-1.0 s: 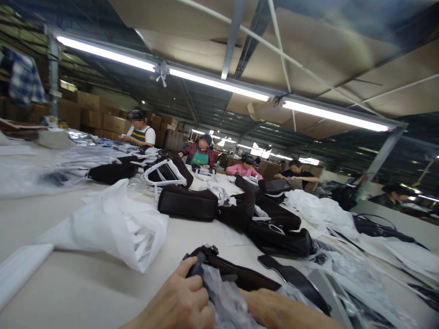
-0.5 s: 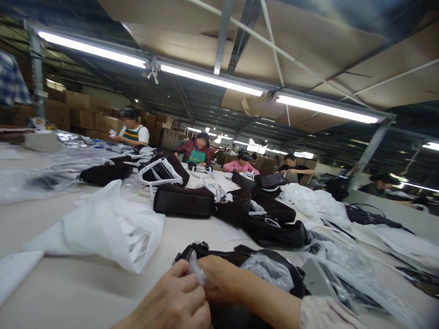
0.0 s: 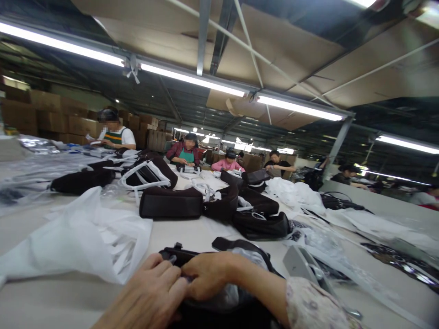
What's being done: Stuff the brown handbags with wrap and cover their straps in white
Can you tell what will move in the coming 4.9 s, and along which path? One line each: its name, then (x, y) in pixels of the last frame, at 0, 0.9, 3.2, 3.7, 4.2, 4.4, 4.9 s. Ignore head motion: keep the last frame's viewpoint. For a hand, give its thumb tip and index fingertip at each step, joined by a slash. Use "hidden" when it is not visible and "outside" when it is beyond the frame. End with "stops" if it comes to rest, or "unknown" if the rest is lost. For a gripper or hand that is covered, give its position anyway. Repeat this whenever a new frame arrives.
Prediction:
dark brown handbag: (223, 292) (211, 306) (220, 313) (214, 305) (209, 299) (211, 301) (203, 305)
crumpled clear plastic stuffing: (230, 283) (203, 279) (216, 313) (201, 309) (188, 307) (193, 308) (203, 276)
left hand: (175, 311)/(179, 297) (253, 295)/(255, 278) unknown
right hand: (180, 301)/(179, 294) (274, 328)/(258, 294) (222, 313)/outside unknown

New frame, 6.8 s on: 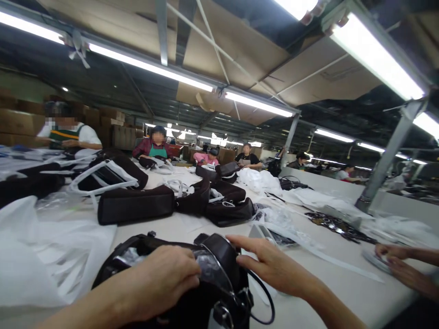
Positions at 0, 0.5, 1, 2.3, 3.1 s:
dark brown handbag: (175, 292) (182, 288) (184, 293) (184, 289) (186, 288)
crumpled clear plastic stuffing: hidden (185, 269) (193, 279) (168, 257) (148, 252)
right hand: (238, 256)/(225, 239) (250, 277)/(233, 241) (231, 263)/(228, 273) (227, 250)/(225, 258) (270, 309)/(261, 289)

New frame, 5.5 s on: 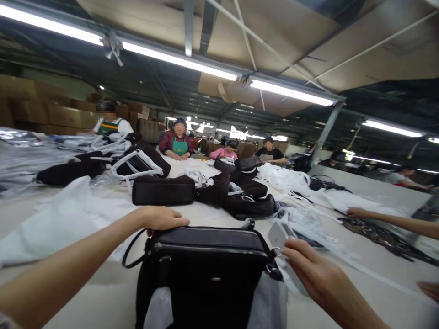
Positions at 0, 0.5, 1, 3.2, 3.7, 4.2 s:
dark brown handbag: (206, 279) (205, 266) (208, 239) (201, 235) (192, 242) (185, 250)
left hand: (193, 222)/(185, 227) (186, 227)/(183, 230) (189, 202)/(197, 195) (217, 161)/(211, 164) (217, 164)/(213, 170) (213, 167)/(210, 174)

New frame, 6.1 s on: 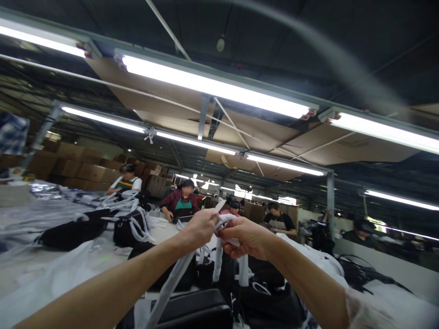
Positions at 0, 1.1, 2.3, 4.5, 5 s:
dark brown handbag: (185, 313) (187, 313) outside outside outside
short white wrap strip: (222, 216) (219, 207) (221, 203) (203, 248) (203, 248)
left hand: (223, 216)/(224, 224) (215, 211)/(217, 209) (211, 212)/(214, 213) outside outside
right hand: (213, 236)/(219, 234) (214, 211)/(215, 218) (219, 184)/(223, 190) outside outside

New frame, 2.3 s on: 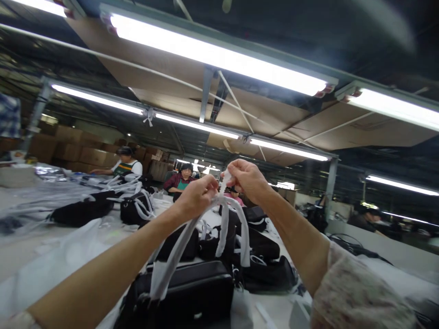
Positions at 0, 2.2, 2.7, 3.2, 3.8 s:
dark brown handbag: (182, 300) (196, 296) (193, 303) (198, 304) (200, 295)
short white wrap strip: (224, 186) (205, 226) stops
left hand: (215, 192)/(218, 194) (182, 324)/(201, 302) outside (232, 320)/(231, 324) (232, 328)/outside
right hand: (224, 164)/(228, 170) (242, 299)/(235, 319) outside outside outside

